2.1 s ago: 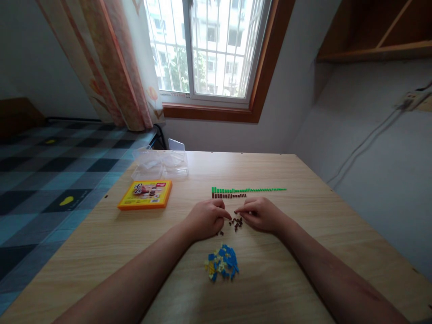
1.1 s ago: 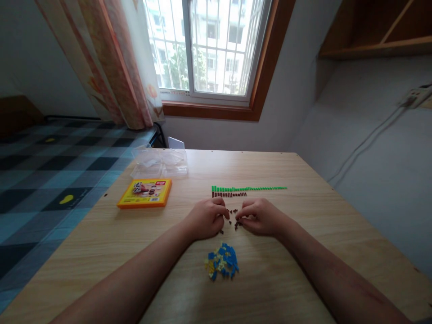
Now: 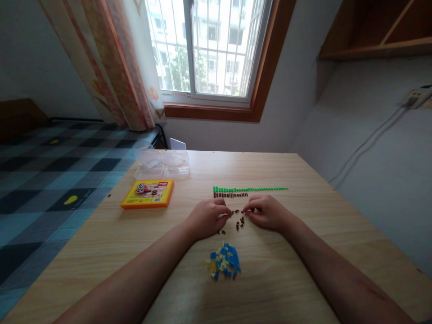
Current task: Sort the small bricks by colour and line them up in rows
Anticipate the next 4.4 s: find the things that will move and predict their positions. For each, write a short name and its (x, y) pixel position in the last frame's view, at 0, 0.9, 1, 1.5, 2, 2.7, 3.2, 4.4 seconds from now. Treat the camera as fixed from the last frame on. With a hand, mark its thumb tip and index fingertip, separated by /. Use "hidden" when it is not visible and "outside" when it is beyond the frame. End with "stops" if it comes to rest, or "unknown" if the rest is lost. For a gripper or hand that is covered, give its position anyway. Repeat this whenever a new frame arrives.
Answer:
left hand: (228, 216)/(232, 218) (233, 221)/(233, 224) (232, 220)/(233, 224) (231, 215)/(235, 216) (230, 220)/(235, 221) (234, 227)/(238, 229) (235, 232)/(240, 231) (230, 224)/(233, 226)
right hand: (248, 213)/(243, 215) (251, 217)/(244, 220) (252, 219)/(245, 222) (249, 220)/(244, 223) (248, 217)/(244, 222) (248, 214)/(242, 218) (249, 224)/(241, 225) (252, 221)/(246, 226)

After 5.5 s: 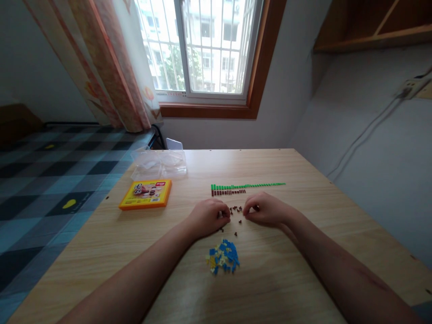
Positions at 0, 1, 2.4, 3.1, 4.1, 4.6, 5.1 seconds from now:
small brown brick: (236, 234) (236, 234) (236, 234) (236, 233) (236, 229) (232, 216) hidden
left hand: (226, 219)/(229, 220) (227, 217)/(229, 218) (226, 212)/(231, 213) (224, 207)/(228, 209) (231, 222)/(227, 210) (231, 215)/(225, 215) (225, 199)/(219, 206)
right hand: (251, 215)/(244, 219) (250, 215)/(245, 218) (244, 222)/(240, 227) (241, 233)/(236, 232) (249, 196)/(243, 195) (245, 210)/(241, 210) (245, 210)/(240, 212)

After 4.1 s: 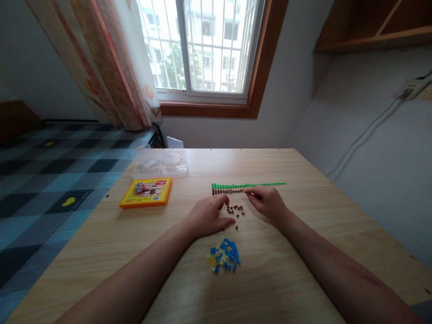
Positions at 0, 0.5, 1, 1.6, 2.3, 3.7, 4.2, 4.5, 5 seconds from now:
small brown brick: hidden hidden (239, 208) (248, 209) (246, 206) (248, 193) (248, 191) stops
small brown brick: (237, 228) (232, 215) hidden hidden hidden hidden hidden hidden hidden
left hand: (232, 221)/(228, 209) (231, 214)/(226, 214) (225, 198)/(220, 205) (225, 200)/(220, 206) (198, 180)/(200, 194) stops
right hand: (250, 195)/(244, 194) (246, 209)/(241, 209) (245, 210)/(240, 211) (249, 209)/(247, 211) (247, 205)/(248, 206) (251, 196)/(246, 196) (251, 192)/(245, 191) (251, 192)/(245, 191) (245, 205)/(240, 206)

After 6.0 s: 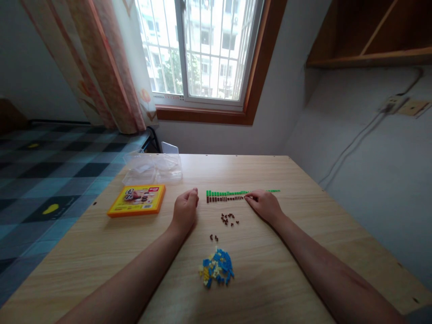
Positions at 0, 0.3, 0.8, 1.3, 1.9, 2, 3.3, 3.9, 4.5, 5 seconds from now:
small brown brick: hidden (233, 216) (233, 216) (237, 211) (243, 211) (244, 211) (247, 197) stops
small brown brick: (238, 222) (238, 222) (238, 222) (238, 222) (238, 222) (238, 222) (238, 222) (238, 222) (238, 222) (251, 196)
right hand: (247, 197)/(245, 198) (247, 197)/(245, 198) (247, 197)/(245, 198) (241, 212)/(236, 213) (247, 214)/(244, 217) (249, 213)/(245, 215) (250, 197)/(247, 197) (250, 197)/(248, 197) (241, 220)/(238, 223) (253, 195)/(251, 197)

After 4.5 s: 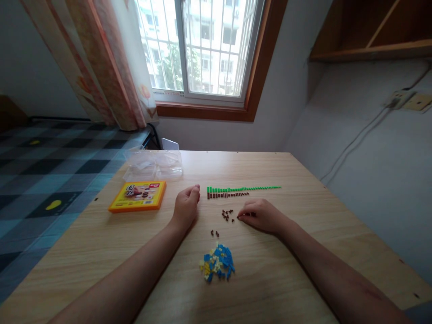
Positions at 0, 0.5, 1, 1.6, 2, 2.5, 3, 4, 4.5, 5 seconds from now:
small brown brick: (238, 218) (251, 193) stops
small brown brick: hidden hidden hidden hidden (231, 211) (231, 211) (231, 211) (230, 211) (260, 190) (252, 193)
right hand: (242, 216)/(238, 219) (254, 192)/(252, 194) (253, 193)/(251, 194) (253, 194)/(251, 195) (253, 194)/(251, 192) (253, 194)/(251, 194) (253, 193)/(251, 194) (234, 211)/(232, 213) (262, 190)/(260, 192) (254, 192)/(252, 194)

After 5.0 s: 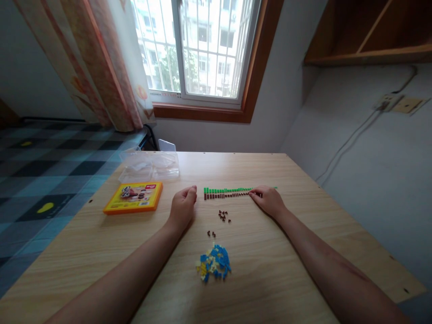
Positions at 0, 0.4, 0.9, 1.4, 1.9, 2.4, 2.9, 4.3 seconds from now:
small brown brick: (226, 213) (226, 213) (226, 213) (226, 213) (229, 212) (239, 210) (241, 212) (252, 194)
right hand: (251, 193)/(249, 195) (252, 194)/(249, 195) (249, 197)/(245, 197) (230, 214)/(227, 214) (232, 212)/(230, 214) (244, 210)/(242, 211) (244, 211)/(242, 214) (253, 193)/(252, 195)

